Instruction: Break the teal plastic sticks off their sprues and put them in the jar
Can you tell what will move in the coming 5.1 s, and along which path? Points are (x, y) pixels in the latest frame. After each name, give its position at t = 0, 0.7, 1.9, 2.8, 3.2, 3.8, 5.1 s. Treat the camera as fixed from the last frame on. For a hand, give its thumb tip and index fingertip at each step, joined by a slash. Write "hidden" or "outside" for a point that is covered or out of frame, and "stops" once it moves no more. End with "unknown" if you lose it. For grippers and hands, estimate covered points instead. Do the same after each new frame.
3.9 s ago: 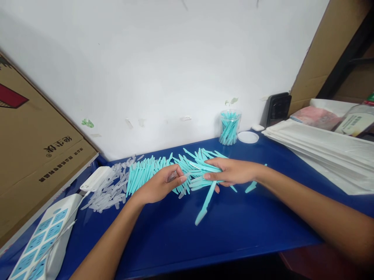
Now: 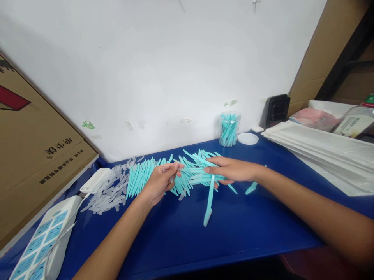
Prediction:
single teal plastic stick: (210, 201) (210, 203) (214, 211) (213, 204) (213, 204) (214, 205) (217, 211)
handful of clear plastic caps: (168, 169) (169, 172) hidden hidden (176, 175) hidden (171, 172)
left hand: (181, 164)/(183, 170) (188, 168)/(187, 169) (184, 164)/(186, 176) (182, 163)/(182, 173) (183, 168)/(186, 168) (183, 163)/(181, 170) (188, 169)/(188, 168)

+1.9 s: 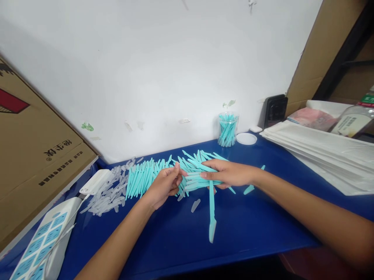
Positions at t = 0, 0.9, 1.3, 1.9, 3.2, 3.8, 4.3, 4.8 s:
bundle of teal plastic sticks: (202, 177) (202, 172) (202, 172) (201, 173) (202, 177) (201, 185) (199, 173) (209, 153)
single teal plastic stick: (212, 212) (211, 205) (211, 204) (212, 206) (215, 212) (219, 226) (210, 206) (195, 179)
left hand: (183, 164)/(185, 177) (180, 164)/(181, 174) (181, 168)/(185, 168) (181, 164)/(179, 170) (186, 169)/(187, 169) (192, 178)/(192, 185) (179, 170)/(185, 167) (179, 163)/(180, 173)
right hand: (199, 179)/(206, 178) (201, 174)/(209, 174) (202, 174)/(208, 175) (200, 173)/(208, 175) (200, 177)/(208, 178) (202, 187)/(211, 188) (201, 173)/(208, 176) (202, 152)/(210, 159)

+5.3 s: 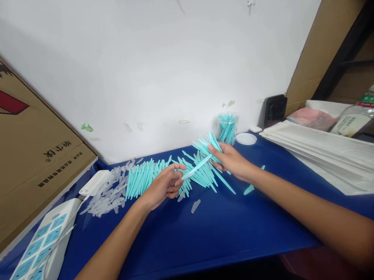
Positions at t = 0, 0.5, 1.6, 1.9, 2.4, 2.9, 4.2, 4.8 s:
bundle of teal plastic sticks: (212, 149) (208, 155) (202, 178) (201, 180) (200, 181) (199, 182) (201, 173) (201, 172)
single teal plastic stick: (196, 169) (199, 180) (216, 216) (218, 220) (216, 221) (216, 221) (221, 216) (223, 213)
handful of clear plastic caps: hidden hidden (165, 172) (167, 174) (170, 176) (171, 177) (169, 174) (165, 180)
left hand: (184, 174)/(186, 173) (175, 160)/(179, 168) (181, 166)/(183, 165) (185, 170)/(187, 169) (189, 174)/(188, 170) (192, 177)/(191, 177) (185, 169)/(182, 171) (170, 175)/(169, 164)
right hand: (206, 144)/(211, 154) (203, 153)/(210, 161) (202, 186)/(210, 183) (202, 187)/(211, 184) (201, 189)/(209, 186) (199, 189)/(206, 187) (202, 188)/(211, 184) (202, 186)/(209, 184)

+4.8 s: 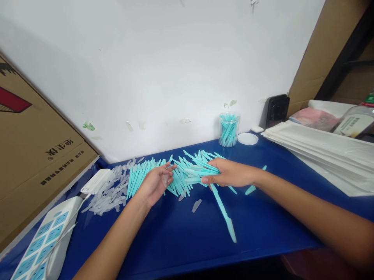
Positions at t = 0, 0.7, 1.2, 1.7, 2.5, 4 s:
bundle of teal plastic sticks: (202, 171) (203, 170) (203, 170) (203, 170) (205, 179) (205, 181)
single teal plastic stick: (224, 212) (224, 212) (224, 211) (225, 212) (245, 222) (245, 222)
left hand: (171, 174)/(170, 163) (174, 163)/(176, 163) (180, 169)/(181, 163) (176, 166)/(178, 162) (187, 170)/(192, 173) (187, 173)/(187, 167)
right hand: (203, 186)/(210, 184) (203, 184)/(211, 183) (203, 182)/(210, 183) (203, 183)/(210, 183) (209, 191)/(215, 194) (210, 193)/(217, 196)

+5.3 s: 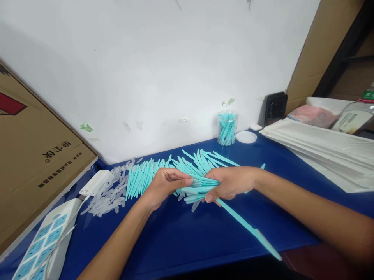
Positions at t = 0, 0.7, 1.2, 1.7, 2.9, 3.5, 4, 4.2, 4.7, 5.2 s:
single teal plastic stick: (248, 227) (243, 221) (243, 220) (243, 220) (248, 223) (249, 222) (252, 225) (252, 222) (251, 225) (251, 228)
left hand: (193, 181)/(192, 181) (180, 165)/(183, 164) (178, 167)/(183, 163) (181, 165)/(185, 174) (185, 169)/(185, 169) (185, 169)/(185, 169) (189, 171)/(188, 172) (186, 169)/(185, 170) (188, 172)/(188, 173) (195, 178)/(193, 180)

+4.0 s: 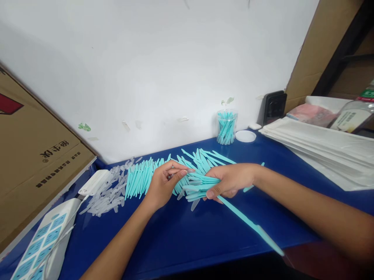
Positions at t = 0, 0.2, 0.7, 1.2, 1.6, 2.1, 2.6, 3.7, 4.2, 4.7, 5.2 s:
bundle of teal plastic sticks: (203, 185) (204, 183) (203, 184) (201, 188) (200, 184) (217, 145) (204, 157) (216, 153) (205, 166) (207, 168) hidden
single teal plastic stick: (251, 224) (251, 221) (250, 223) (250, 227) (244, 224) (202, 167) (173, 161) hidden hidden hidden hidden
left hand: (188, 171)/(187, 171) (185, 168)/(184, 169) (188, 171)/(187, 172) (194, 177)/(192, 179) (184, 163)/(192, 173) (197, 179)/(193, 176) (179, 165)/(185, 167) (197, 177)/(198, 179) (184, 169)/(187, 173) (208, 145)/(196, 162) (233, 157)/(222, 173)
right hand: (210, 200)/(213, 199) (210, 196)/(214, 196) (209, 199)/(212, 198) (206, 205)/(215, 199) (203, 200)/(215, 195) (206, 141)/(213, 153) (196, 156)/(202, 169) (200, 153)/(211, 165) (188, 177)/(203, 181) (188, 178)/(199, 186) unknown

